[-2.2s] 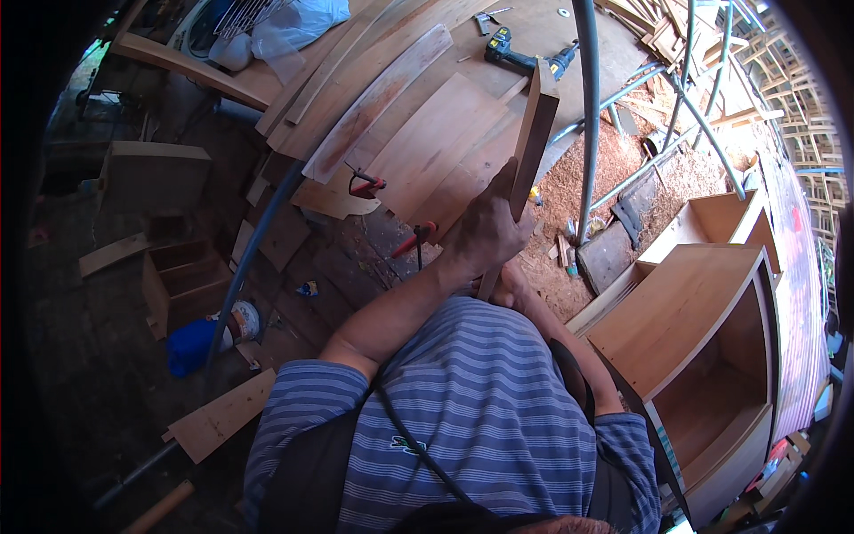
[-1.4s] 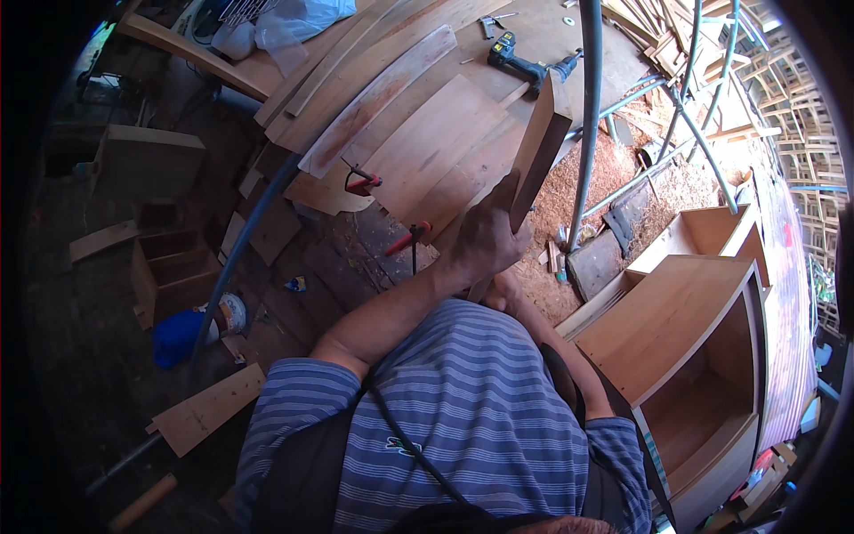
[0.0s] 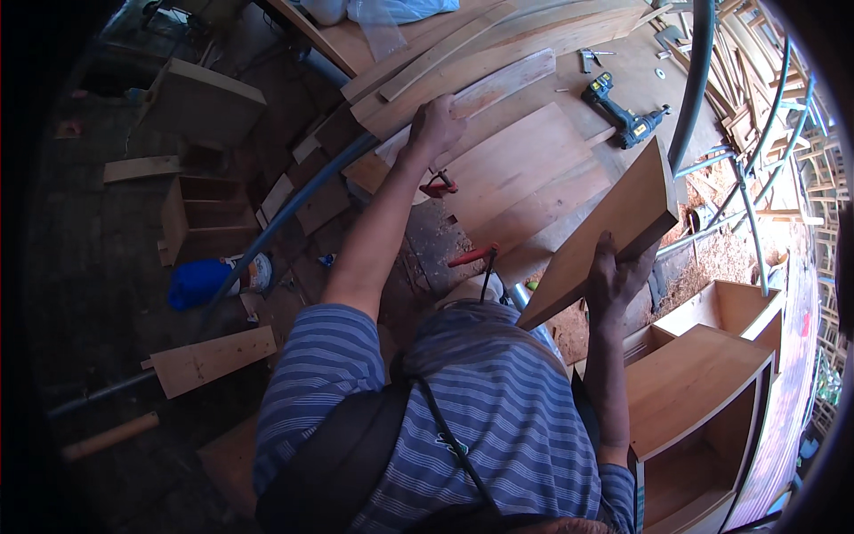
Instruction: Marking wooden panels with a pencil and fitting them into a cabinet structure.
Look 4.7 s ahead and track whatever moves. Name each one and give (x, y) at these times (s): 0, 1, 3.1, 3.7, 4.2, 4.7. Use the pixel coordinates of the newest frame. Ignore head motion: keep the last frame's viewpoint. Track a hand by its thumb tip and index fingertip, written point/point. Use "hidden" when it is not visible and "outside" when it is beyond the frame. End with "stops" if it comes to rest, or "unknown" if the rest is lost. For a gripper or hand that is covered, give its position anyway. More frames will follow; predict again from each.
wide wooden panel: (607, 227) (604, 224) hidden hidden hidden (616, 243)
narrow wooden template strip: (440, 53) (476, 64) (624, 254) (615, 255) (621, 258) (631, 255)
left hand: (466, 117)/(451, 100) (466, 79)/(460, 83) (600, 257)/(606, 230) (604, 252)/(614, 228) (605, 256)/(616, 233) (604, 254)/(613, 227)
right hand: (612, 232)/(637, 216) (592, 233)/(613, 219) unknown

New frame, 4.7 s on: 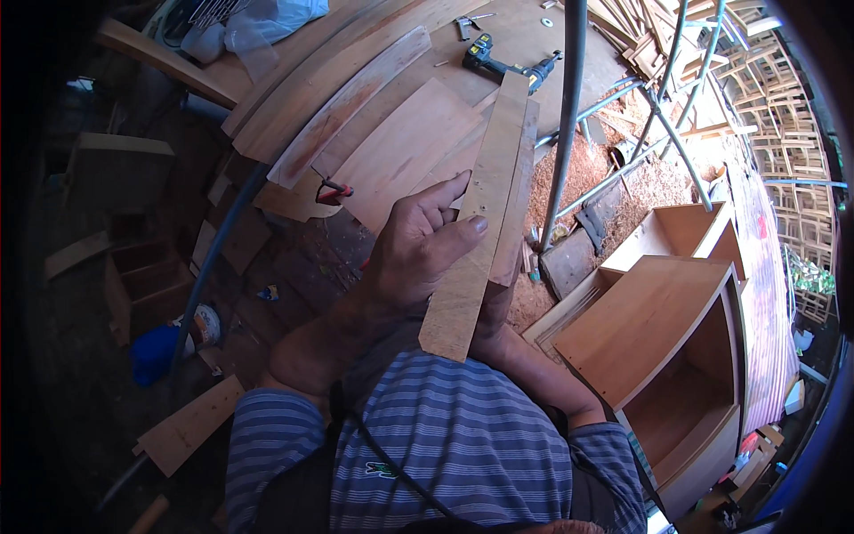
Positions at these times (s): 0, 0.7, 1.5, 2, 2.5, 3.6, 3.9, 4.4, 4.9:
wide wooden panel: (518, 200) (511, 198) (519, 196) (519, 194) (530, 196) (518, 209) (512, 211) (503, 220) (495, 236)
narrow wooden template strip: (483, 214) (480, 211) (483, 213) (484, 213) (490, 213) (479, 226) (471, 231) (459, 240) (462, 237)
left hand: (485, 218)/(496, 185) (482, 217)/(492, 179) (486, 212)/(504, 184) (486, 213)/(503, 187) (497, 220)/(505, 188) (480, 243)/(479, 212) (471, 244)/(472, 217) (458, 249)/(465, 232) (457, 244)/(469, 224)
right hand: (439, 277)/(501, 227) (433, 275)/(498, 223) (442, 274)/(502, 223) (446, 289)/(502, 233) (447, 294)/(494, 230) (512, 260)/(580, 179) (497, 256)/(571, 169) (487, 244)/(558, 160) (492, 251)/(580, 186)

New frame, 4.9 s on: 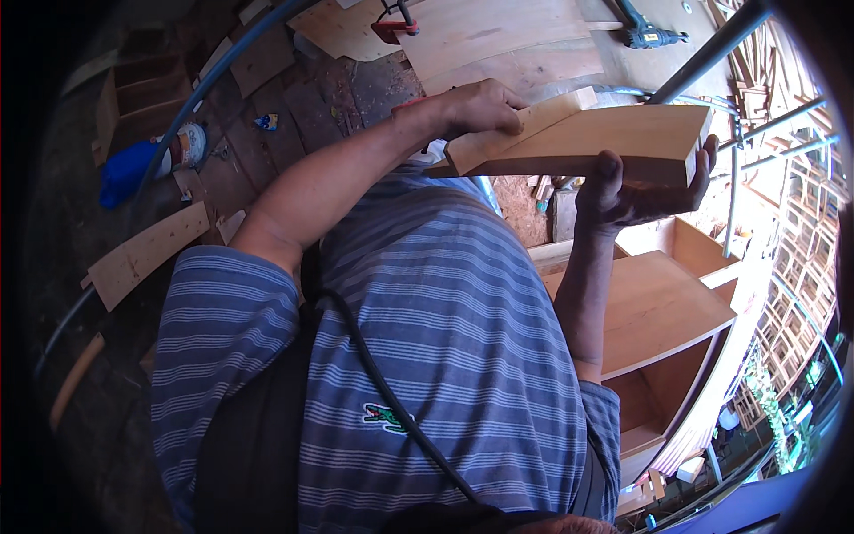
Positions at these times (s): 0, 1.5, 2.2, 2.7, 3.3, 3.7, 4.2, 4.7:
wide wooden panel: (600, 139) (614, 158) (619, 174) (618, 164) (713, 245) (718, 283) (713, 276) (719, 265)
narrow wooden template strip: (523, 127) (520, 129) (498, 138) (497, 135) (575, 142) (596, 148) (593, 139) (598, 139)
left hand: (516, 130)/(534, 119) (510, 134)/(532, 126) (484, 141)/(495, 141) (486, 141)/(489, 137) (580, 145)/(594, 129) (604, 149)/(623, 138) (599, 140)/(621, 131) (607, 139)/(606, 135)
right hand: (596, 152)/(705, 153) (676, 168)/(730, 192) (672, 199)/(719, 219) (726, 206)/(708, 158) (799, 418)/(819, 395) unknown

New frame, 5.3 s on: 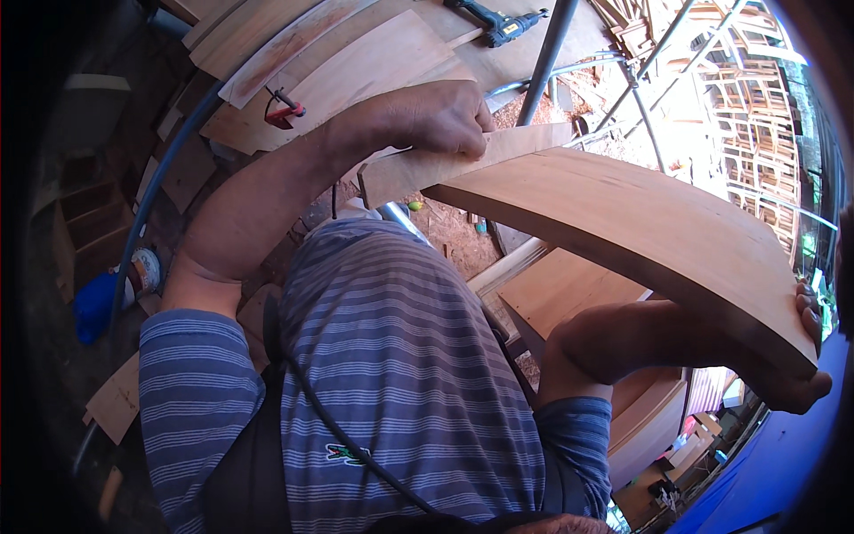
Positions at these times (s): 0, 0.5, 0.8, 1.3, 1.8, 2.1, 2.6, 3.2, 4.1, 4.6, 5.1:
wide wooden panel: (640, 234) (643, 239) (639, 239) (636, 234) (624, 225) (611, 220) (610, 216) (609, 216) (598, 202) (537, 139) (450, 130)
narrow wooden template strip: (470, 156) (461, 162) (463, 165) (463, 166) (459, 163) (437, 141) (452, 151) (438, 142) (421, 208) (392, 122) (358, 143)
left hand: (471, 153)/(495, 137) (459, 161)/(485, 148) (463, 162)/(486, 145) (462, 165)/(485, 147) (458, 161)/(476, 147) (441, 138)/(456, 126) (456, 151)/(468, 132) (445, 138)/(451, 127) (472, 158)/(490, 140) (431, 135)/(445, 96) (395, 131)/(394, 100)
right hand: (815, 380)/(812, 312) (810, 399)/(811, 323) (813, 396)/(816, 318) (810, 372)/(814, 300) (799, 361)/(800, 306) (789, 377)/(787, 320) (794, 370)/(788, 314) (775, 345)/(771, 288) (712, 216)/(727, 224) (668, 213)/(662, 177) (517, 163)/(503, 144)

